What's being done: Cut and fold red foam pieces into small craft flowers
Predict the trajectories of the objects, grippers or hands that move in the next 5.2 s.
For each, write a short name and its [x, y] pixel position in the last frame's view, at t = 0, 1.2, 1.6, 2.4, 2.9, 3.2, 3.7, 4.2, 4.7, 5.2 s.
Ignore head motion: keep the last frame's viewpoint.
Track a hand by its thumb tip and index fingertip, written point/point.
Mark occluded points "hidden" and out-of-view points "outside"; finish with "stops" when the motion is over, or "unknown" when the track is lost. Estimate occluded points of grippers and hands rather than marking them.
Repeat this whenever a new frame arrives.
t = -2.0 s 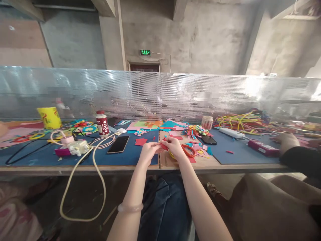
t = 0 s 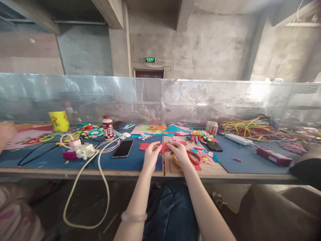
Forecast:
left hand: [162, 145]/[161, 142] [166, 147]/[166, 146] [161, 145]/[162, 145] [164, 149]/[166, 147] [163, 145]/[167, 149] [165, 149]/[166, 149] stops
right hand: [167, 144]/[168, 146] [168, 141]/[166, 148] [167, 147]/[164, 146] [168, 149]/[168, 149] [171, 153]/[166, 151] [172, 149]/[166, 150] [169, 151]/[167, 150] stops

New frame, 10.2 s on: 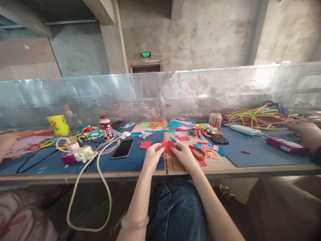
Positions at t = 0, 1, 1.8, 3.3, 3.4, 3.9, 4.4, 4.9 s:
left hand: [166, 147]/[167, 145] [168, 147]/[167, 146] [169, 149]/[167, 147] [168, 149]/[167, 148] [168, 149]/[167, 147] [170, 148]/[168, 148] [170, 150]/[168, 150] [172, 153]/[171, 153]

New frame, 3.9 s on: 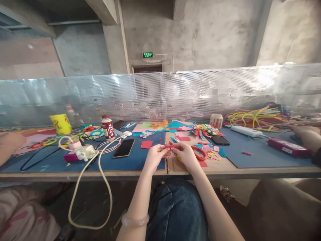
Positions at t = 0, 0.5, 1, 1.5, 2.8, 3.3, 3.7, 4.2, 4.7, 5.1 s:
red foam square: [170, 147] [168, 149] [168, 148] [170, 149] [162, 145] [163, 146] [162, 138] [163, 130] stops
scissors with red and yellow handles: [194, 150] [194, 150] [194, 150] [194, 150] [186, 148] [190, 145] [188, 150] [185, 159] [184, 161] [184, 162]
left hand: [170, 148]/[169, 148] [171, 150]/[169, 150] [173, 153]/[172, 153] [168, 149]/[167, 149] [164, 144]/[162, 145] [166, 145]/[166, 143] [166, 138]/[165, 135] [167, 132]/[166, 126] stops
right hand: [172, 149]/[171, 146] [171, 148]/[169, 148] [170, 147]/[169, 150] [170, 146]/[171, 150] [185, 151]/[190, 150] [189, 144]/[195, 143] unknown

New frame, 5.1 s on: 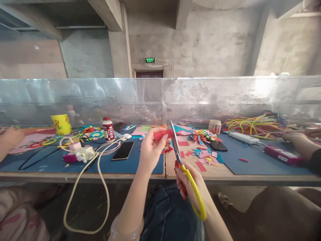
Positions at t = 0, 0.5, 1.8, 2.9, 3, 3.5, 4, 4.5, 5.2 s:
red foam square: [164, 135] [163, 134] [170, 131] [167, 149] [167, 150] [170, 152] [168, 149] [167, 149] [163, 152]
scissors with red and yellow handles: [182, 166] [181, 167] [185, 162] [194, 154] stops
left hand: [167, 136]/[166, 131] [167, 136]/[165, 130] [173, 133]/[173, 125] [171, 152]/[171, 145] [172, 154]/[173, 146] [170, 151]/[174, 149] [168, 150]/[170, 150] [167, 152]/[168, 150] [163, 145]/[166, 149]
right hand: [175, 168]/[176, 175] [175, 169]/[177, 177] [180, 165]/[183, 176] [169, 145]/[169, 150] [171, 145]/[170, 150] [174, 149]/[170, 150] [172, 152]/[170, 151] [172, 153]/[170, 152] [169, 153]/[165, 151]

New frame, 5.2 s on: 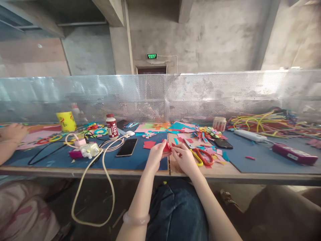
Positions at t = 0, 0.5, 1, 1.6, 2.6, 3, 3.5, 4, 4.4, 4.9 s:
red foam square: [167, 149] [169, 147] [170, 147] [170, 148] [173, 145] stops
left hand: [167, 141]/[170, 146] [170, 146]/[173, 144] [171, 146]/[173, 142] [174, 150]/[170, 142] [174, 150]/[173, 146] [174, 150]/[175, 147] [176, 149]/[177, 149] [175, 148]/[177, 147] [174, 150]/[174, 147] [172, 146]/[176, 147]
right hand: [173, 150]/[168, 148] [176, 148]/[174, 150] [174, 150]/[173, 151] [175, 148]/[173, 150] [177, 148]/[175, 150] stops

